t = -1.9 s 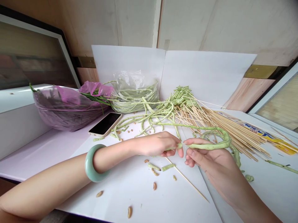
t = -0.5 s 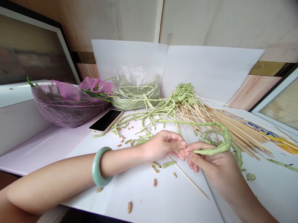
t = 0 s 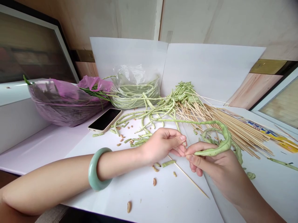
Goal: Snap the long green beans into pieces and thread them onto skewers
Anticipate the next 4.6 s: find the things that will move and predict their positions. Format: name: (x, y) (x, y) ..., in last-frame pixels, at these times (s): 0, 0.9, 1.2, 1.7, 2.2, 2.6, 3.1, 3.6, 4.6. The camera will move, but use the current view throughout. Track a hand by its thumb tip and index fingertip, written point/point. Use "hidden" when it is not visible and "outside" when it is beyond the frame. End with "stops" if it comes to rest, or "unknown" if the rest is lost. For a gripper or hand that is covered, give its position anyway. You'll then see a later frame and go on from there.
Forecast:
long green bean: (227, 136) (240, 138) (235, 137) (227, 136) (222, 136) (218, 136) (216, 134) (198, 141) (216, 141)
left hand: (196, 137)/(186, 148) (188, 132)/(179, 145) (193, 139)/(175, 149) (166, 106)/(161, 120) (158, 134)/(157, 133) (193, 165)/(187, 154) (193, 160)/(187, 165) (189, 197)/(167, 188) (194, 144)/(176, 157)
right hand: (185, 152)/(188, 158) (206, 136)/(207, 140) (196, 140)/(197, 148) (188, 142)/(187, 145) (198, 139)/(186, 156) (193, 141)/(188, 145) (190, 145)/(196, 150) (182, 186)/(199, 183) (189, 146)/(190, 154)

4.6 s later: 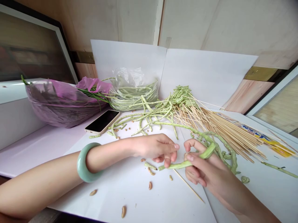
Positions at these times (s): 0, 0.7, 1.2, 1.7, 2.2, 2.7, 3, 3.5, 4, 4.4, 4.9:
long green bean: (211, 145) (203, 149) (201, 150) (213, 151) (198, 147) (193, 137) (194, 138) (193, 144) (211, 149) (215, 139) (204, 141)
bunch of snapped bean pieces: hidden hidden hidden hidden (165, 154) (165, 164) (167, 164) (170, 164) (175, 164) (166, 150) (167, 153)
left hand: (189, 147)/(172, 161) (194, 147)/(177, 178) (196, 156)/(188, 176) (196, 147)/(180, 169) (180, 129)/(180, 153) (183, 135)/(183, 167) (191, 143)/(183, 169) (203, 165)/(186, 165) (210, 185)/(195, 166) (176, 128)/(178, 144) (174, 129)/(177, 148)
right hand: (185, 149)/(186, 157) (178, 154)/(181, 161) (174, 169)/(180, 170) (187, 167)/(198, 175) (188, 157)/(183, 165) (173, 155)/(173, 152) (175, 157)/(178, 157) (174, 167)/(185, 173) (193, 175)/(207, 182) (185, 147)/(196, 155) (185, 154)/(180, 160)

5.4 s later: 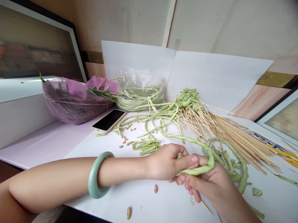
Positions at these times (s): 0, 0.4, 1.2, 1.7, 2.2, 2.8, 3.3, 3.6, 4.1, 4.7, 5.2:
long green bean: (209, 151) (208, 153) (212, 151) (214, 159) (211, 156) (209, 152) (199, 149) (196, 146) (198, 148) (215, 145) (208, 141)
bunch of snapped bean pieces: (179, 157) (181, 156) (182, 160) (182, 167) (180, 185) (175, 159) (175, 169) (180, 156) (183, 162) (177, 155) (178, 154)
left hand: (205, 153)/(189, 166) (214, 166)/(193, 160) (217, 178)/(198, 162) (217, 205)/(198, 177) (226, 216)/(204, 201) (190, 146)/(185, 149) (195, 155)/(190, 157) (206, 154)/(191, 159) (223, 187)/(185, 164) (191, 139)/(188, 148) (191, 154)/(186, 141)
right hand: (178, 171)/(183, 174) (190, 171)/(192, 176) (200, 179)/(203, 180) (204, 192)/(205, 192) unknown

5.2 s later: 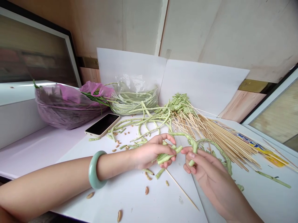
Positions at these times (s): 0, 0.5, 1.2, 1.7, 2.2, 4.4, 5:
long green bean: (192, 141) (185, 145) (181, 150) (189, 142) (180, 145) (233, 194) hidden
left hand: (177, 154)/(174, 143) (184, 162)/(176, 148) (183, 167)/(174, 166) (174, 146)/(169, 147) (175, 146)/(174, 145) (191, 177)/(174, 165) (174, 144)/(173, 148)
right hand: (188, 149)/(189, 157) (179, 153)/(179, 158) (176, 159)/(185, 170) (191, 144)/(191, 151) (176, 155)/(173, 147) (209, 182)/(230, 210) (185, 164)/(168, 150)

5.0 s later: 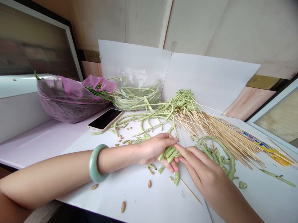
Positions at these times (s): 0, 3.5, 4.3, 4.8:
bunch of snapped bean pieces: (169, 154) (153, 163) stops
short green bean segment: hidden (156, 193) outside (155, 214)
left hand: (178, 140)/(177, 144) (148, 147)/(148, 178) outside unknown
right hand: (189, 160)/(172, 146) (170, 192)/(132, 185) (156, 214)/outside unknown

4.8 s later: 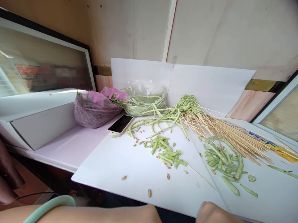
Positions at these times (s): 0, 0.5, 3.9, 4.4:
short green bean segment: (180, 190) (177, 184) hidden hidden

